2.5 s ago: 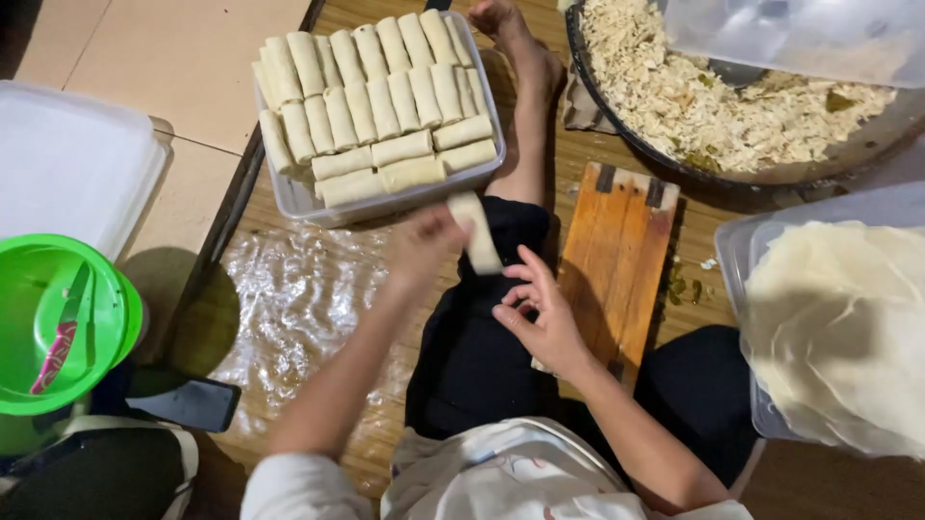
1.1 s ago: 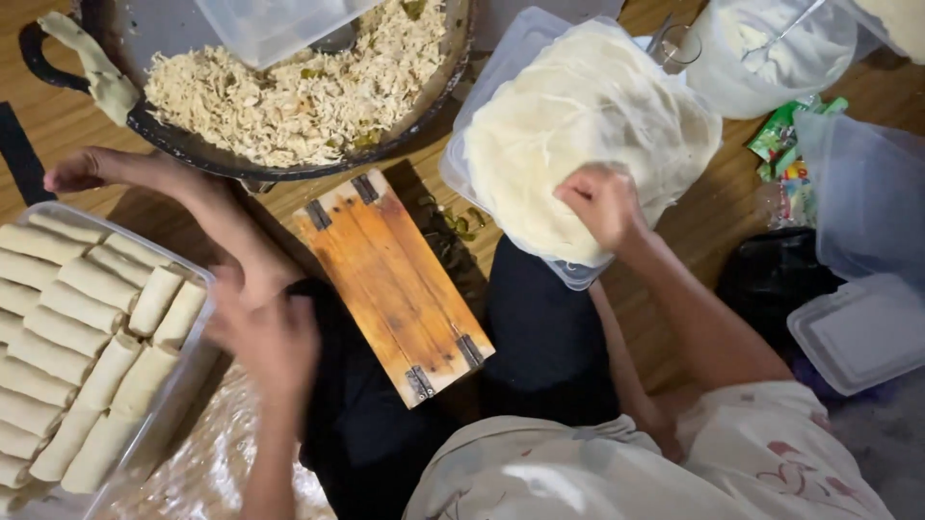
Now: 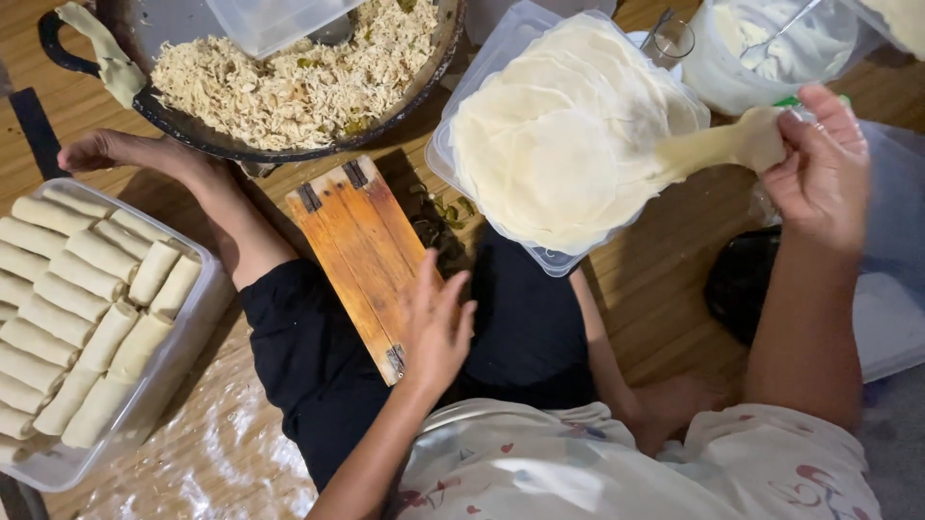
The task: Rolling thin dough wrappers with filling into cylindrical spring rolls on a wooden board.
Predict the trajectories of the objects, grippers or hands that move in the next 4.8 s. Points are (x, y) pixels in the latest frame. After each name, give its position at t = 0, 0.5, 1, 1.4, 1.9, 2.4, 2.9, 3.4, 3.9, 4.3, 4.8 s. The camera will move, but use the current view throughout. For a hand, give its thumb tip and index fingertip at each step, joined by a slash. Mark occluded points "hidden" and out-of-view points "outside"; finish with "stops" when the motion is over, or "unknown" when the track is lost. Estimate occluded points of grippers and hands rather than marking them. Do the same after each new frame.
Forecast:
thin dough wrapper: (718, 146) (459, 223) (360, 338) (333, 317) (306, 226) (320, 256) (323, 273) (294, 276) stops
pinch of shredded filling: hidden hidden hidden hidden hidden hidden hidden hidden (278, 90) (275, 108) (318, 303)
left hand: (471, 306)/(463, 274) (505, 254)/(444, 232) (326, 320)/(339, 328) (301, 333)/(294, 317) (278, 247)/(276, 223) (316, 296)/(315, 274) (344, 338)/(324, 301) (332, 348)/(299, 301) (315, 341)/(280, 301) (311, 345)/(277, 308) (321, 321)/(307, 317)
right hand: (792, 118)/(810, 97) (515, 238)/(508, 173) (392, 292)/(387, 286) (380, 291)/(364, 275) (357, 195)/(338, 193) (381, 265)/(362, 261) (392, 295)/(377, 287) (294, 128)/(284, 126) (292, 93)/(283, 95) (273, 115)/(263, 99) (341, 307)/(320, 305)

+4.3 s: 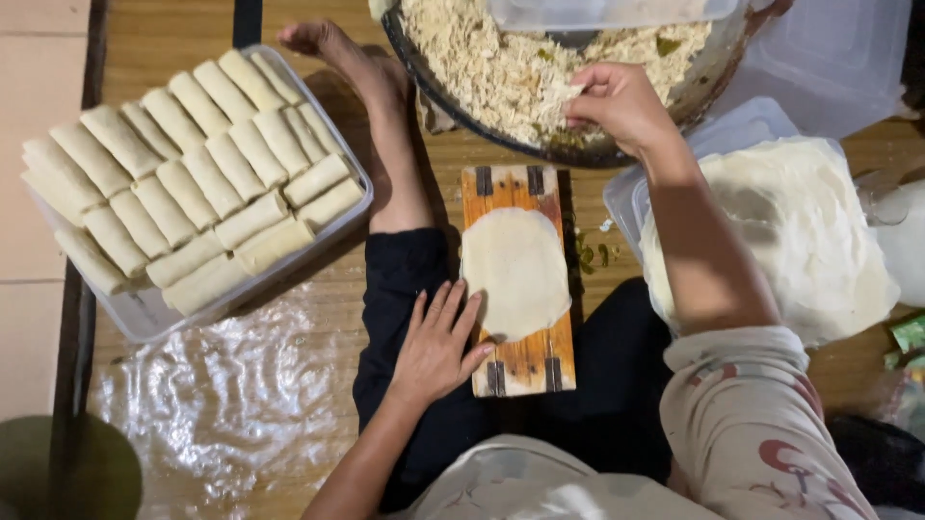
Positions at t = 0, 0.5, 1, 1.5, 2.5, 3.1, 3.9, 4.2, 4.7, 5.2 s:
pinch of shredded filling: (571, 98) (500, 299) (512, 305) (511, 298) (509, 307) (503, 303) (511, 309) (508, 300) (508, 300) (506, 291)
left hand: (495, 344)/(475, 291) (497, 319)/(485, 307) (496, 322)/(494, 307) (505, 306)/(503, 295) (492, 305)/(496, 298) (492, 315)/(492, 309) (506, 323)/(504, 302) (483, 323)/(476, 319) (495, 326)/(486, 324) (491, 303)/(489, 309)
right hand: (569, 106)/(565, 84) (520, 314)/(503, 303) (539, 303)/(534, 303) (522, 307)/(516, 295) (526, 308)/(512, 290) (517, 308)/(520, 309) (521, 320)/(515, 295) (534, 319)/(532, 295) (521, 322)/(519, 312) (529, 300)/(526, 296)

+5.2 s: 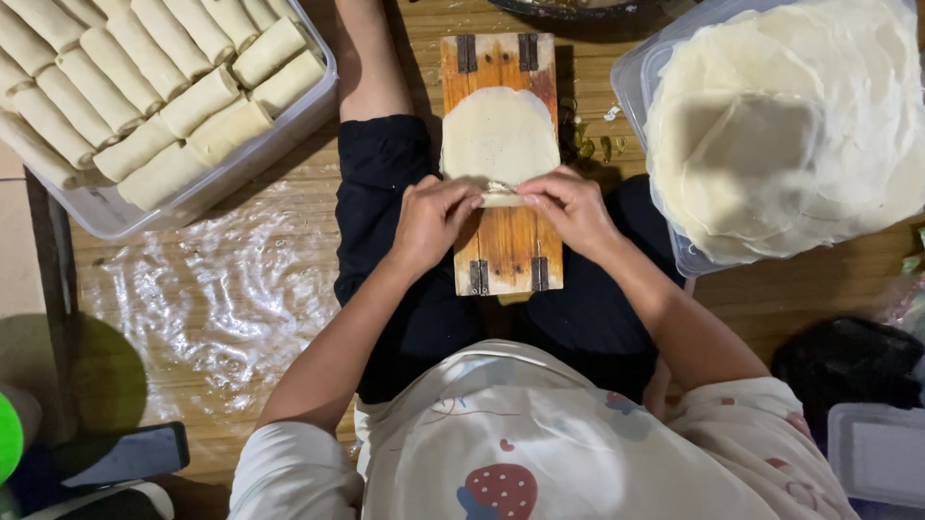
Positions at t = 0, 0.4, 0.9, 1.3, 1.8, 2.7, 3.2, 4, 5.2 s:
thin dough wrapper: (499, 149) (499, 147) (499, 141) (505, 139) (503, 146) (506, 143) (507, 146) (485, 145) (478, 147)
pinch of shredded filling: hidden hidden hidden outside outside (535, 190) hidden hidden hidden
left hand: (481, 200)/(479, 207) (483, 186)/(483, 186) (521, 226)/(517, 182) (515, 201)/(518, 181) (503, 192)/(510, 154) (522, 187)/(513, 178) (536, 220)/(538, 184) (509, 222)/(522, 176) (469, 198)/(444, 187)
right hand: (525, 200)/(522, 195) (521, 192)/(521, 165) (526, 191)/(522, 166) outside outside (541, 197)/(532, 189) (540, 201)/(543, 191) (518, 261)/(548, 220) (470, 202)/(473, 198)

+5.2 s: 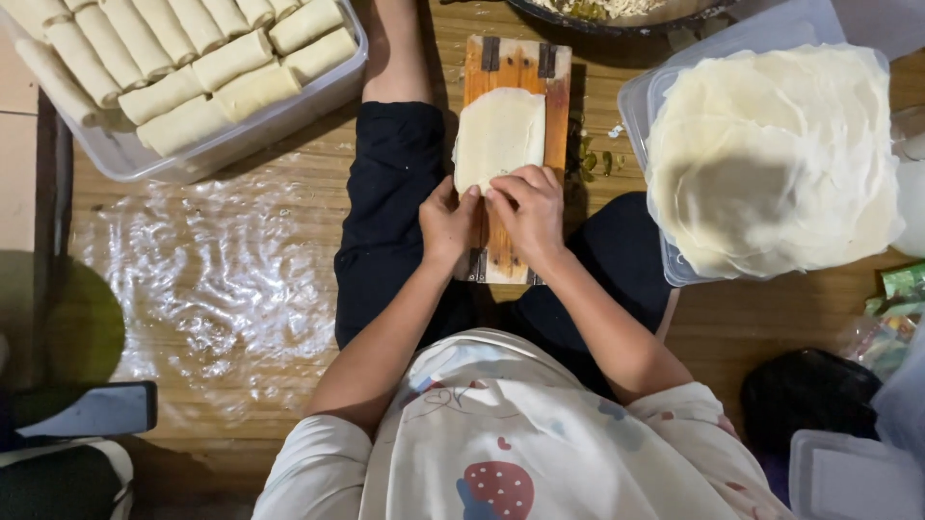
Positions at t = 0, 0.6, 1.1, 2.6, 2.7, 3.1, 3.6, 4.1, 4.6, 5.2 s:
thin dough wrapper: (500, 139) (505, 137) (505, 140) (517, 138) (517, 139) (515, 137) (520, 133) (522, 132) (528, 129) (533, 114)
left hand: (483, 188)/(457, 176) (506, 186)/(499, 181) (498, 184)/(499, 177) (517, 194)/(518, 176) (516, 192)/(518, 175) (513, 189)/(516, 172) (516, 194)/(515, 170) (513, 166)/(504, 169) (511, 182)/(510, 153) (523, 139)/(524, 121)
right hand: (487, 191)/(491, 187) (492, 143)/(498, 127) (496, 134)/(506, 104) (513, 134)/(519, 131) (514, 132)/(518, 132) (510, 127)/(514, 128) (530, 152)/(538, 133) (542, 180)/(542, 171) (536, 182)/(544, 154) (551, 125)/(549, 123)

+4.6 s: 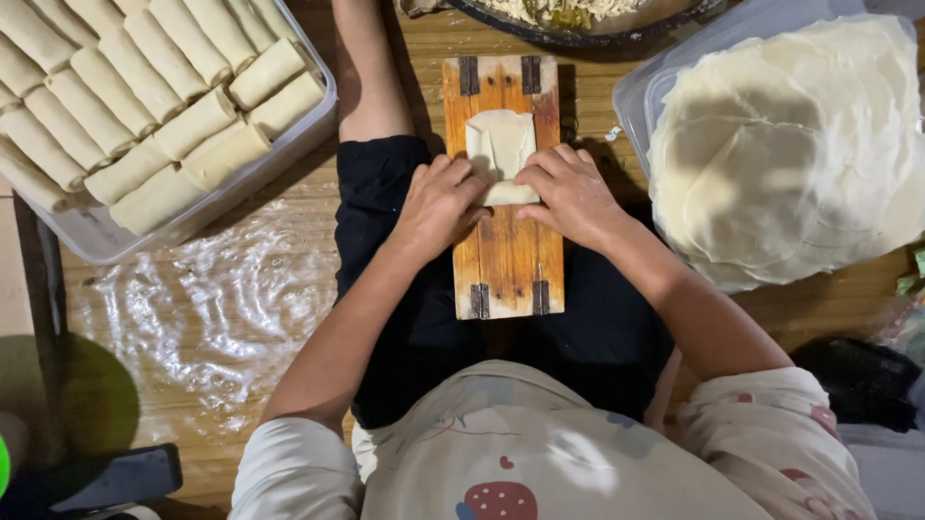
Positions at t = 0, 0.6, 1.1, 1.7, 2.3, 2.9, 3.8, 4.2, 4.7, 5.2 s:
thin dough wrapper: (502, 162) (506, 142) (509, 131) (506, 118) (494, 162) (485, 210) (422, 253) outside outside hidden
left hand: (489, 218)/(485, 189) (497, 172)/(496, 154) (482, 117)/(478, 106) (492, 141)/(487, 108) (495, 194)/(476, 130) (468, 139)/(468, 179) (427, 212)/(412, 200) outside outside outside
right hand: (517, 214)/(522, 184) (526, 152)/(525, 150) (534, 123)/(519, 117) (519, 142)/(522, 119) (503, 194)/(515, 131) (503, 198)/(489, 188) (448, 243)/(441, 208) (464, 235)/(455, 208) (456, 220)/(446, 198) (524, 231)/(514, 213)

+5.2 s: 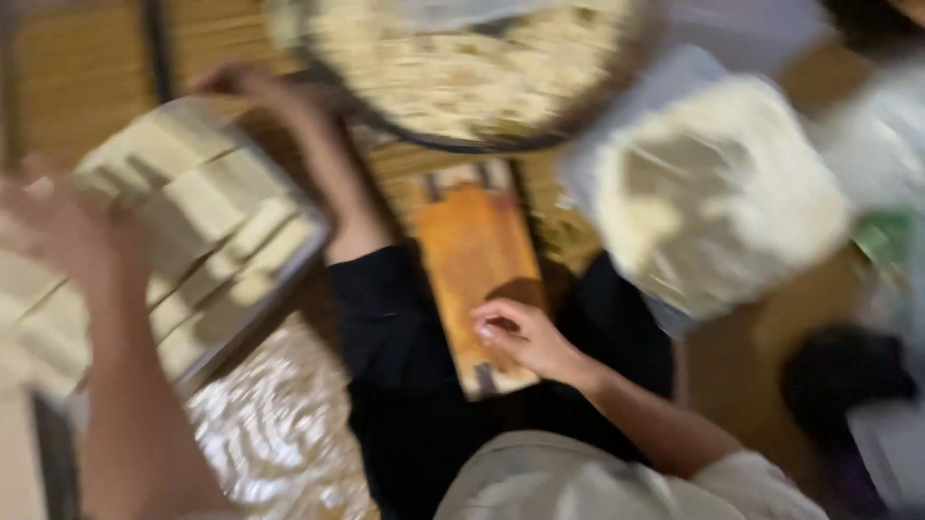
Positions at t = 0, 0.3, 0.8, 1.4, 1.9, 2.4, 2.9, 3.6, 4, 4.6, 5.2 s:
thin dough wrapper: hidden hidden (659, 225) (703, 236) outside (544, 298) (464, 401) (450, 430) (455, 446) (446, 438) (449, 395)
left hand: (116, 205)/(38, 164) (395, 309)/(384, 277) (466, 333)/(465, 310) (462, 336)/(462, 318) (634, 361)/(646, 339) (578, 333)/(586, 303) (441, 363)/(458, 361) (445, 416)/(455, 394) (447, 413)/(463, 392) (435, 400)/(440, 414) (401, 432)/(439, 371)
right hand: (488, 335)/(476, 320) (675, 285)/(669, 281) (630, 219)/(664, 217) (769, 231)/(776, 241) outside (610, 305)/(600, 262) (499, 305)/(449, 335) (499, 422)/(485, 373) (493, 405)/(490, 388) (486, 421)/(468, 367) (494, 349)/(505, 342)

